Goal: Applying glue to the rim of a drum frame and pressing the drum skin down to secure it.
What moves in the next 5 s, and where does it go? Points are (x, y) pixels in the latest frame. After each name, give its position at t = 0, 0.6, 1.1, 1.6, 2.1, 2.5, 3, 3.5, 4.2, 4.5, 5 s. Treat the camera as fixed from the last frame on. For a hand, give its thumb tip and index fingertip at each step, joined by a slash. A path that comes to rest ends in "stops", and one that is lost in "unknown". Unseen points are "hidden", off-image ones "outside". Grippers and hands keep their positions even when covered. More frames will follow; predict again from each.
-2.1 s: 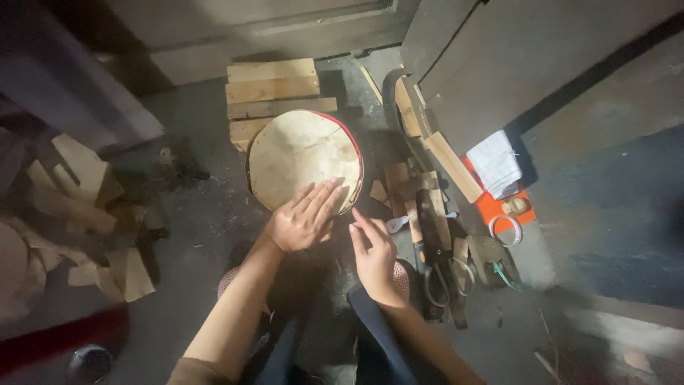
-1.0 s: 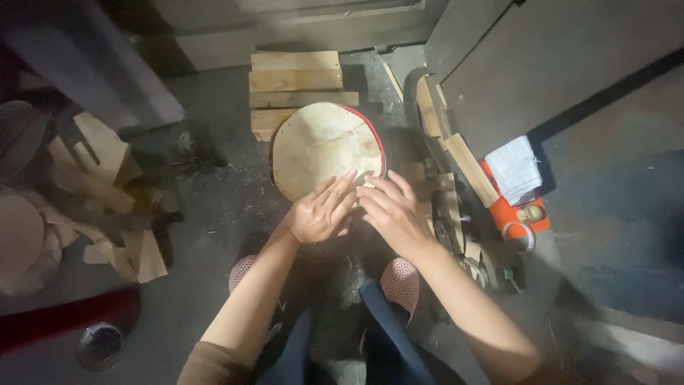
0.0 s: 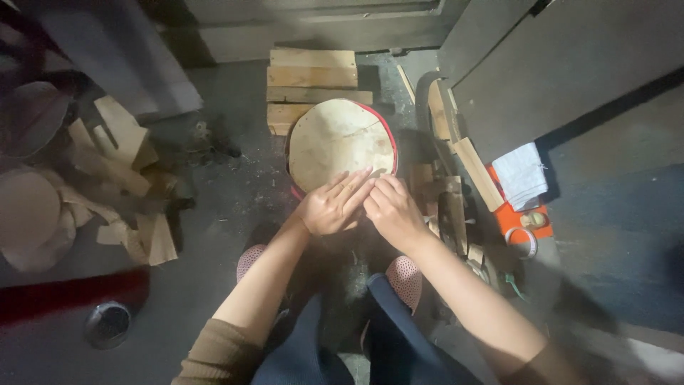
left hand: (362, 214)/(377, 181) (298, 198)/(285, 170) (334, 217)/(349, 201) (342, 218)/(356, 203) (344, 215)/(352, 203) (355, 207)/(355, 200) (355, 208)/(356, 200) (351, 230)/(351, 183) (348, 208)/(352, 181) (353, 214)/(348, 182) (358, 213)/(353, 181)

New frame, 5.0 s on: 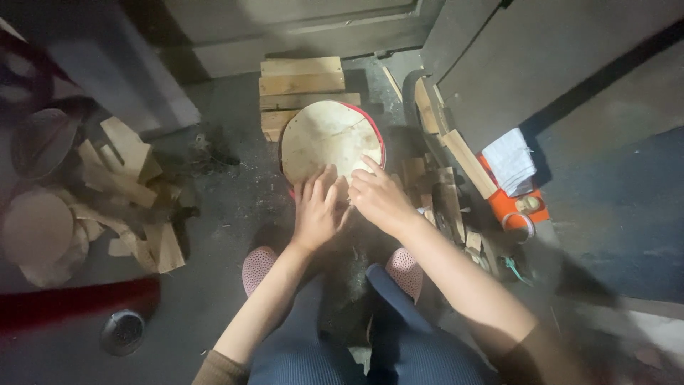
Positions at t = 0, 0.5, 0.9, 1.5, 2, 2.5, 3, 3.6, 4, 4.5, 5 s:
small white glue bottle: hidden (413, 215) (413, 215) (413, 215) (416, 212) (417, 215) (397, 214) (380, 199) (376, 194) (366, 186) (366, 185)
right hand: (345, 192)/(354, 199) (409, 237)/(414, 236) (455, 315)/(454, 320) (436, 255)/(440, 254) (407, 216)/(413, 222) (409, 221)/(411, 225) (398, 226)/(405, 220) (387, 208)/(385, 202) (388, 201)/(384, 195) (381, 191)/(380, 189) (382, 192)/(380, 189)

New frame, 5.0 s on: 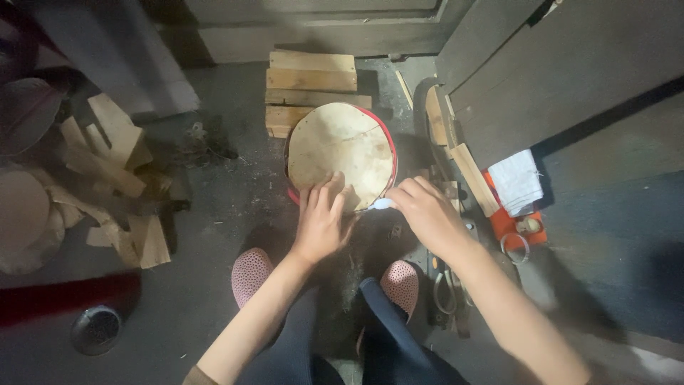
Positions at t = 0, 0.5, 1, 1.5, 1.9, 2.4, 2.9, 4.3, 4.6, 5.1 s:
small white glue bottle: (384, 203) (387, 215) (378, 217) (374, 211) (373, 210) (373, 210) (373, 210) (385, 203) stops
right hand: (392, 206)/(390, 202) (388, 222)/(392, 212) (376, 223)/(382, 217) (373, 218)/(379, 215) (372, 218)/(379, 215) (371, 217)/(380, 214) (371, 218)/(379, 215) (397, 201)/(393, 196) stops

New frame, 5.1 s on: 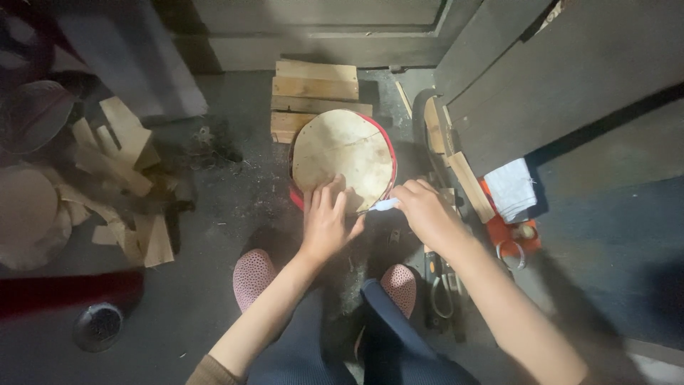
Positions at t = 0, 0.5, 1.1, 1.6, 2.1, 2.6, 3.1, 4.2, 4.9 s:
small white glue bottle: (386, 204) (395, 218) (379, 212) (379, 210) (379, 210) (379, 209) (379, 210) (440, 243) (486, 318)
right hand: (398, 205)/(392, 198) (388, 225)/(394, 217) (370, 220)/(378, 218) (370, 219)/(377, 218) (370, 218)/(378, 216) (370, 218)/(379, 217) (370, 217)/(379, 217) (429, 245)/(439, 245) (479, 321)/(482, 323)

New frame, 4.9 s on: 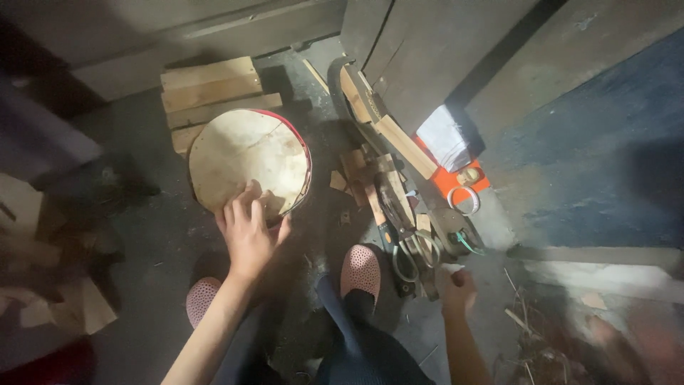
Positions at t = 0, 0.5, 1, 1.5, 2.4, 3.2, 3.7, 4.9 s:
small white glue bottle: (453, 269) (447, 258) (452, 257) (388, 223) (364, 217) hidden hidden hidden
right hand: (447, 274)/(451, 275) (441, 266)/(447, 266) (447, 270)/(454, 267) (382, 229)/(391, 223) (359, 222)/(367, 222) (296, 217)/(285, 197) (297, 214)/(287, 202) (295, 217)/(291, 204)

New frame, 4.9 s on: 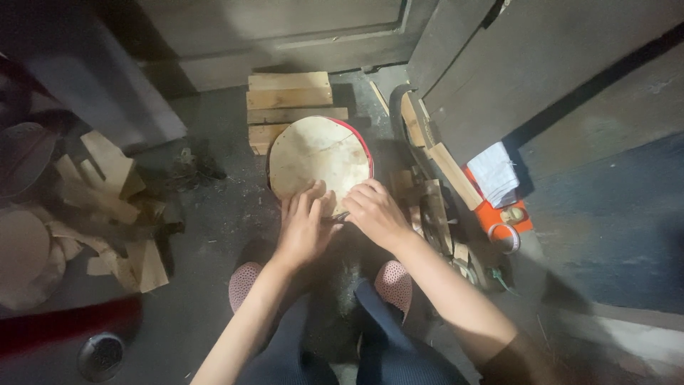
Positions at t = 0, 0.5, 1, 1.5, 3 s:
left hand: (341, 227)/(329, 195) (340, 219)/(327, 196) (340, 220)/(328, 195) (339, 220)/(328, 195) (255, 338)/(261, 339)
right hand: (346, 220)/(346, 207) (350, 218)/(344, 205) (349, 209)/(344, 205) (385, 216)/(382, 221) (407, 301)/(396, 307)

